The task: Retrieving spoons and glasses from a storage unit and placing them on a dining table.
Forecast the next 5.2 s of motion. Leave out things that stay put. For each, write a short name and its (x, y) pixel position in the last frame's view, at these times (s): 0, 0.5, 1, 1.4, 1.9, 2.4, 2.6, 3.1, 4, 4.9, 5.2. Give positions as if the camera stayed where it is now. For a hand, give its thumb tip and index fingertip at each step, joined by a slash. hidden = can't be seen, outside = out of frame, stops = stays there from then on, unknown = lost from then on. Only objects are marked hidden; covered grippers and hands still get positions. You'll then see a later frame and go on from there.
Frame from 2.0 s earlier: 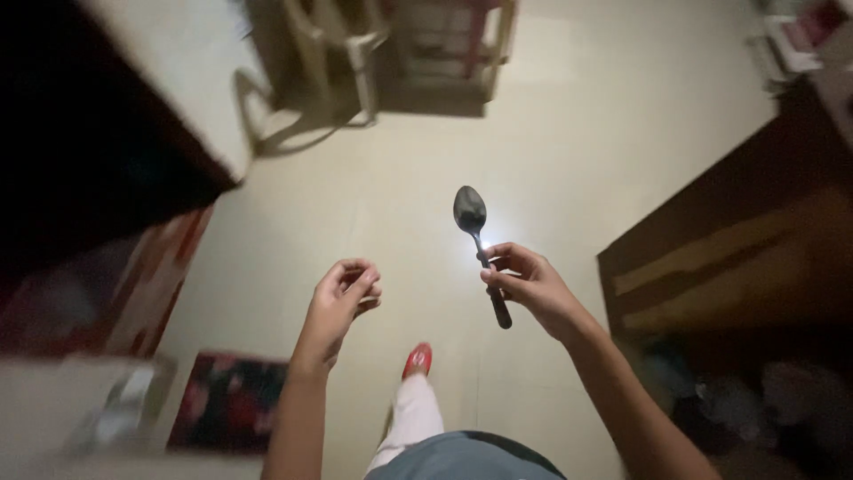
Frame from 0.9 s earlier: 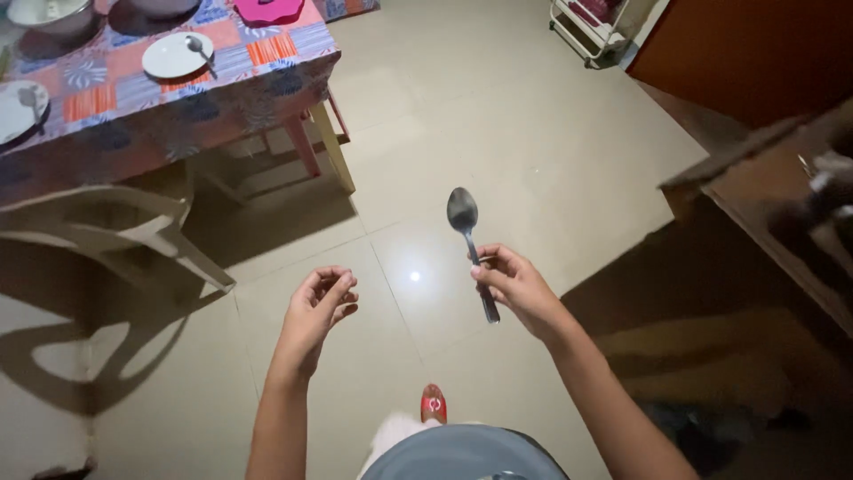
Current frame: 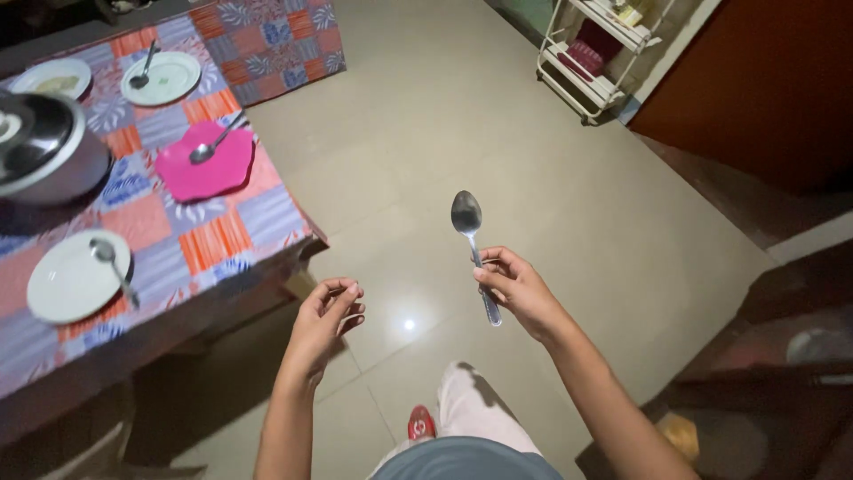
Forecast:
metal spoon: (476, 253) (443, 103) (397, 18) outside outside outside outside outside outside outside outside
left hand: (353, 289)/(355, 288) (347, 150)/(348, 152) (321, 77)/(321, 80) (279, 20)/(280, 25) outside outside outside (88, 4)/(87, 11) outside outside outside
right hand: (477, 272)/(475, 264) (446, 119)/(445, 117) (401, 34)/(400, 35) outside outside outside outside outside outside outside outside

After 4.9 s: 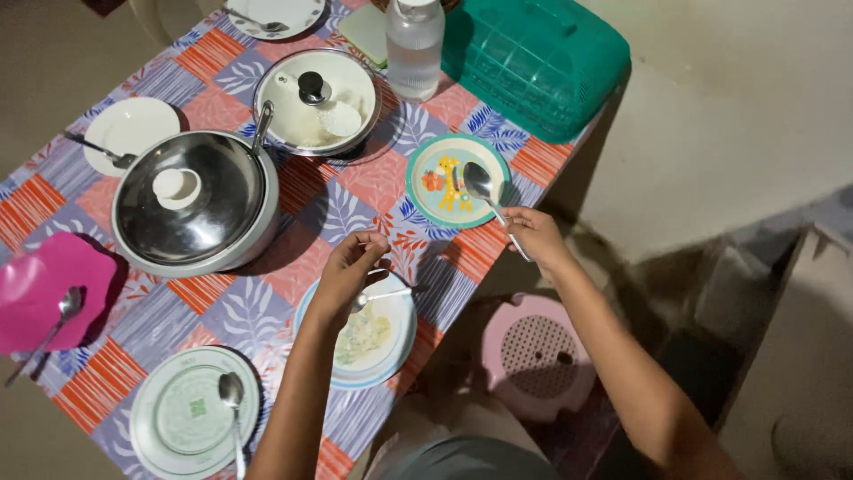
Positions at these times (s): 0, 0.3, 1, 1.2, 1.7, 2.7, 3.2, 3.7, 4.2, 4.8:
metal spoon: (496, 209) (495, 162) (498, 144) (496, 145) (490, 142) (516, 161) (516, 161) (516, 161) (516, 161) hidden
left hand: (380, 245)/(383, 243) (392, 217)/(393, 216) (389, 212)/(388, 211) (390, 211)/(389, 212) (378, 210)/(377, 211) (342, 232)/(341, 231) (248, 316)/(244, 309) outside outside outside
right hand: (506, 224)/(500, 214) (503, 189)/(498, 183) (500, 168)/(496, 165) (499, 167)/(496, 163) (494, 160)/(499, 151) (531, 132)/(533, 124) (521, 140)/(524, 123) (420, 249)/(418, 228) (182, 434)/(168, 412) outside

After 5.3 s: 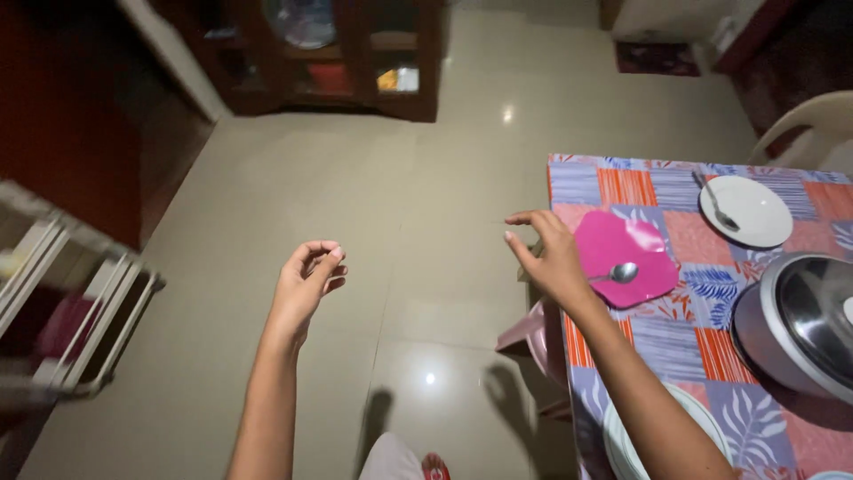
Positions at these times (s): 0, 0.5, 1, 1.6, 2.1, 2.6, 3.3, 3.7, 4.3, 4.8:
left hand: (338, 251)/(338, 248) (409, 131)/(410, 131) (496, 25)/(494, 23) outside outside outside outside outside outside outside
right hand: (508, 236)/(513, 222) (531, 141)/(538, 121) (594, 32)/outside outside outside outside outside outside outside outside

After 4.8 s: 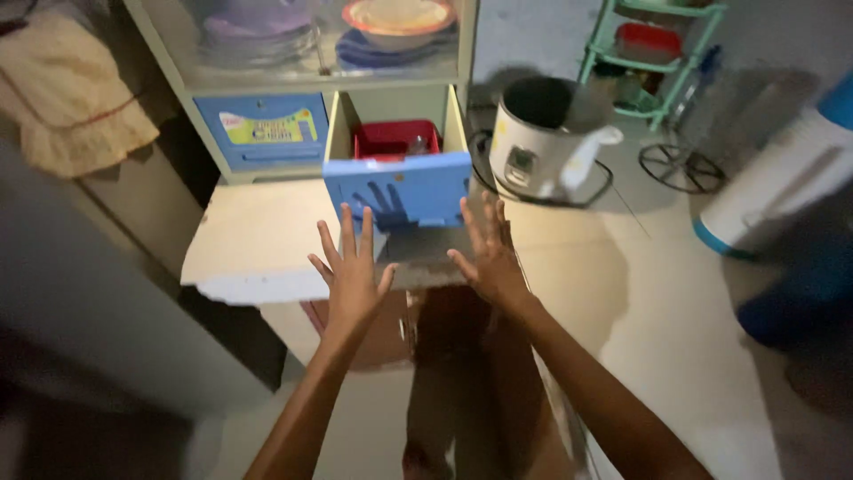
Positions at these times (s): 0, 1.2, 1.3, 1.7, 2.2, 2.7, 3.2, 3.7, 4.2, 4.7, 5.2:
plain blue drawer: (397, 173) (377, 206) (375, 212) (378, 222) (374, 212) (374, 210) (376, 212) (375, 217) (373, 216) (340, 207) (340, 207)
left hand: (392, 269)/(366, 211) (357, 221)/(350, 183) (354, 229)/(350, 189) (353, 234)/(349, 195) (357, 216)/(349, 180) (359, 210)/(348, 170) (360, 208)/(349, 172) (360, 218)/(345, 182) (354, 223)/(341, 185) (244, 253)/(226, 224) (157, 287)/(156, 273)
right hand: (450, 254)/(465, 201) (408, 239)/(410, 187) (407, 243)/(409, 192) (404, 245)/(405, 199) (401, 226)/(400, 182) (401, 222)/(398, 178) (401, 219)/(398, 177) (397, 221)/(397, 184) (391, 224)/(396, 186) (291, 229)/(288, 201) (226, 259)/(227, 260)

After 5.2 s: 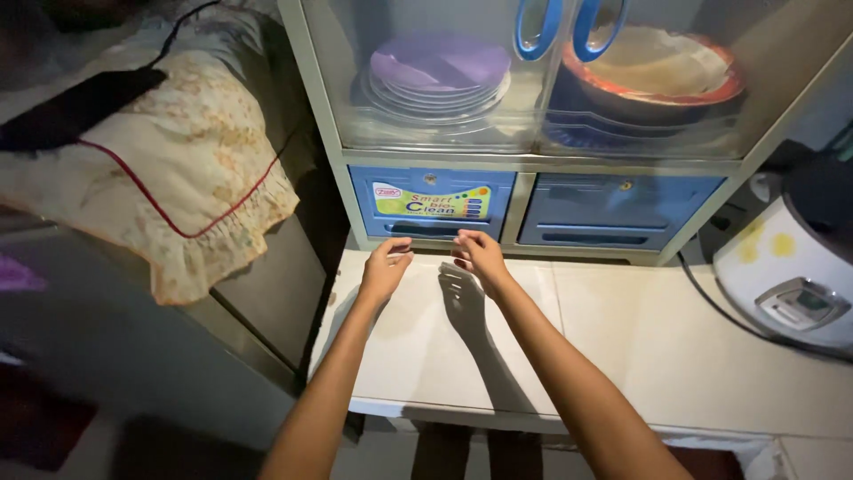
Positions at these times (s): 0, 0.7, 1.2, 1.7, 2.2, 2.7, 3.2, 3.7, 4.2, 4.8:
blue drawer with a sticker label: (431, 204) (426, 194) (440, 196) (435, 225) (429, 238) (426, 256) (435, 275) (430, 304) (434, 304) (447, 302)
left hand: (411, 253)/(408, 239) (394, 242)/(397, 233) (389, 239)/(394, 229) (361, 233)/(367, 218) (345, 217)/(349, 199) (361, 214)/(351, 185) (363, 215)/(361, 218) (359, 234)/(351, 248) (348, 229)/(339, 249) (345, 224)/(338, 242)
right hand: (463, 235)/(459, 235) (463, 209)/(457, 213) (476, 217)/(467, 220) (479, 251)/(466, 253) (498, 283)/(494, 282) (524, 217)/(527, 206) (501, 222)/(511, 227) (498, 252)/(507, 262) (507, 256)/(515, 269) (519, 257)/(526, 269)

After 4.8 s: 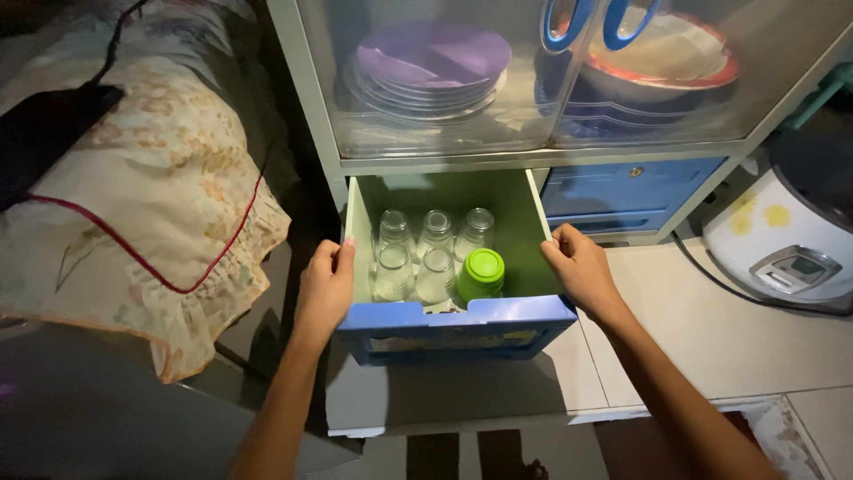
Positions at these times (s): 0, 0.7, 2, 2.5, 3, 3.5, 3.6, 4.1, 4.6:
green plastic cup: (480, 275) (480, 275) (460, 253) (531, 238) (709, 291) outside outside outside outside
left hand: (351, 241)/(343, 261) (342, 238)/(321, 217) (395, 243)/(385, 220) (390, 269)/(379, 227) (626, 335)/(589, 252) outside/(836, 295) outside outside outside
right hand: (545, 244)/(552, 254) (500, 236)/(506, 199) (486, 270)/(465, 211) (550, 247)/(522, 187) (661, 323)/(634, 223) (816, 401)/(834, 316) outside outside outside

